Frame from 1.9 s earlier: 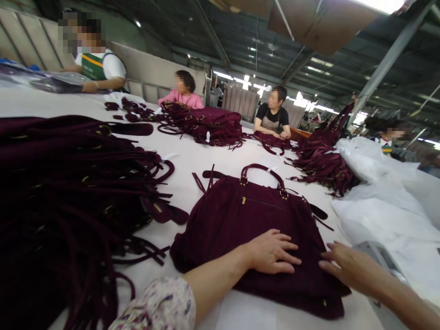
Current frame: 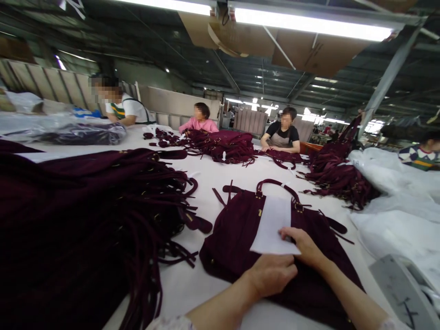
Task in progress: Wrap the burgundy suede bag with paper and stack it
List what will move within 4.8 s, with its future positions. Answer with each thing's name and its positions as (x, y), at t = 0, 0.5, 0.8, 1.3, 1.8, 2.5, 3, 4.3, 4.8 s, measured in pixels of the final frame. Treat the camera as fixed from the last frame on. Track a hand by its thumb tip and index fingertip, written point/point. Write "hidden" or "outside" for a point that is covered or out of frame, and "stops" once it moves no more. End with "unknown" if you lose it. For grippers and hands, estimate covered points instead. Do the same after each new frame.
burgundy suede bag: (275, 243) (298, 267) (294, 276) stops
white paper strip: (274, 227) (275, 228) (278, 237) (277, 242) (275, 242) (278, 250) (281, 258) (284, 293) (280, 259)
left hand: (295, 276)/(290, 274) (279, 275)/(281, 273) (280, 288)/(276, 287) (275, 306)/(278, 291) (273, 301)/(278, 291) (276, 307)/(283, 295) (281, 313)/(288, 302) (259, 329)/(268, 320) (262, 288)/(261, 286)
right hand: (285, 244)/(281, 242) (290, 262)/(282, 261) (301, 318)/(286, 282) outside/(286, 315) outside outside outside outside/(298, 328) (299, 301)/(303, 285)

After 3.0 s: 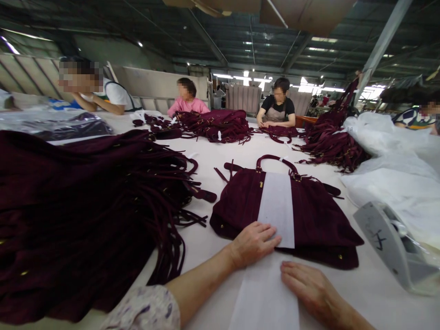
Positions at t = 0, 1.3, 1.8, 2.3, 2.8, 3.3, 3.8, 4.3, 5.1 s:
white paper strip: (276, 216) (279, 240) (278, 215) (278, 211) (278, 210) (278, 201) (279, 199) (280, 200) (277, 207)
piece of clear tape: hidden hidden hidden hidden hidden hidden hidden (439, 247) (284, 194)
left hand: (274, 248)/(280, 240) (258, 258)/(265, 251) (259, 233)/(259, 233) (262, 224)/(260, 224) (264, 222)/(262, 211) (281, 216)/(279, 214) (283, 211)/(280, 208) (284, 211)/(282, 202) (285, 220)/(284, 207)
right hand: (294, 285)/(281, 277) (299, 265)/(288, 255) (289, 238)/(292, 229) (289, 230)/(295, 209) (283, 224)/(285, 223) (306, 200)/(307, 200) (425, 223)/(426, 234) outside (287, 193)/(289, 196)

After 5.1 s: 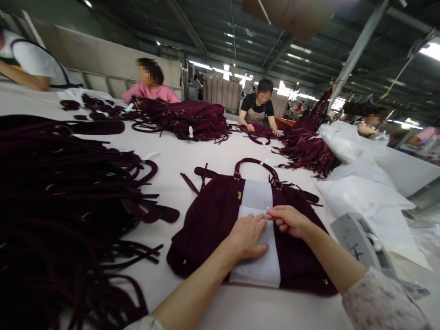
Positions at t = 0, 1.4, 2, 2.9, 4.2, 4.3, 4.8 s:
piece of clear tape: (266, 213) (265, 212) (265, 211) (254, 208) hidden hidden hidden
left hand: (266, 246)/(266, 228) (268, 249)/(271, 235) (268, 249)/(269, 237) (265, 246)/(270, 231) (244, 229)/(246, 219) stops
right hand: (269, 211)/(271, 214) (268, 207)/(270, 211) (268, 205)/(271, 204) (262, 207)/(255, 206) (388, 238)/(395, 250) (386, 240)/(395, 254) (416, 258)/(427, 268)

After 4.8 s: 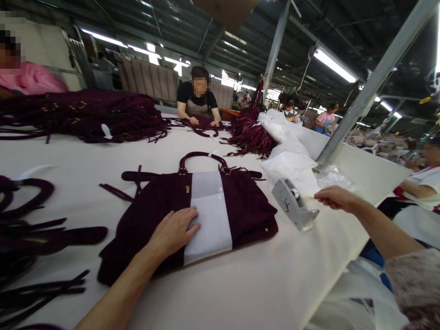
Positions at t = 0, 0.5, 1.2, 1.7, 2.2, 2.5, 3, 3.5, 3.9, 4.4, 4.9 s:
burgundy suede bag: (196, 218) (196, 218) (196, 218) (196, 218) (196, 218) (196, 218) (196, 218) (196, 218) (196, 218) (206, 213) (209, 211)
piece of clear tape: (311, 200) (283, 229) (194, 206) (194, 203) (199, 202) (198, 205) hidden hidden hidden hidden hidden
left hand: (197, 224)/(198, 215) (197, 232)/(202, 222) (199, 235)/(198, 228) (198, 237)/(198, 230) (198, 236)/(198, 230) (198, 237)/(198, 230) (196, 238)/(197, 230) (196, 217)/(201, 210) (252, 195)/(264, 196) (259, 199)/(266, 198) (262, 196)/(252, 187)
right hand: (314, 200)/(319, 203) (284, 234)/(282, 236) (197, 201)/(195, 200) (192, 198)/(194, 201) (198, 192)/(200, 191) (197, 203)/(199, 193) (225, 219)/(216, 212) (270, 217)/(264, 206) (272, 201)/(265, 200) (254, 202)/(251, 203) (277, 212)/(265, 209)

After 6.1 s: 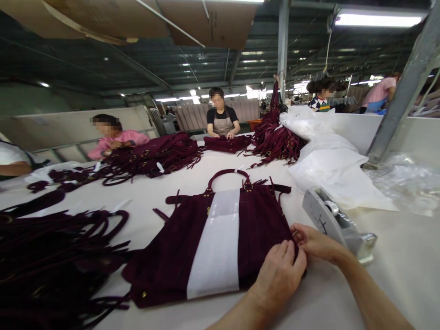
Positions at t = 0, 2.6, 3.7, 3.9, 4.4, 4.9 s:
burgundy suede bag: (217, 243) (225, 240) (207, 237) (234, 232) (240, 234) (239, 232)
left hand: (301, 266)/(305, 253) (151, 304)/(164, 290) (180, 250)/(181, 248) (191, 243)/(194, 232) (199, 236)/(203, 228) (204, 231)/(209, 218)
right hand: (299, 247)/(290, 238) (200, 245)/(196, 238) (174, 271)/(172, 273) (185, 265)/(177, 269) (189, 257)/(182, 261) (192, 255)/(183, 260)

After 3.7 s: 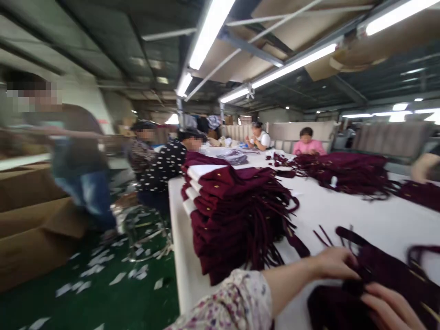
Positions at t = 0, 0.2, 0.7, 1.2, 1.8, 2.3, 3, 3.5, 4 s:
burgundy suede bag: (399, 298) outside outside outside outside outside outside outside outside
left hand: (362, 273)/(359, 269) (369, 275)/(376, 268) (376, 277)/(385, 274) (388, 280)/(402, 272) (358, 261)/(362, 256) (377, 260)/(382, 268) (322, 306)/(325, 291) (326, 300)/(321, 288) (331, 287)/(343, 287)
right hand: (359, 291)/(346, 283) (372, 301)/(355, 289) (386, 303)/(372, 294) (393, 307)/(378, 297) (370, 303)/(363, 274) (349, 306)/(354, 267) (351, 315)/(353, 272) (344, 323)/(347, 274) (333, 325)/(328, 276)

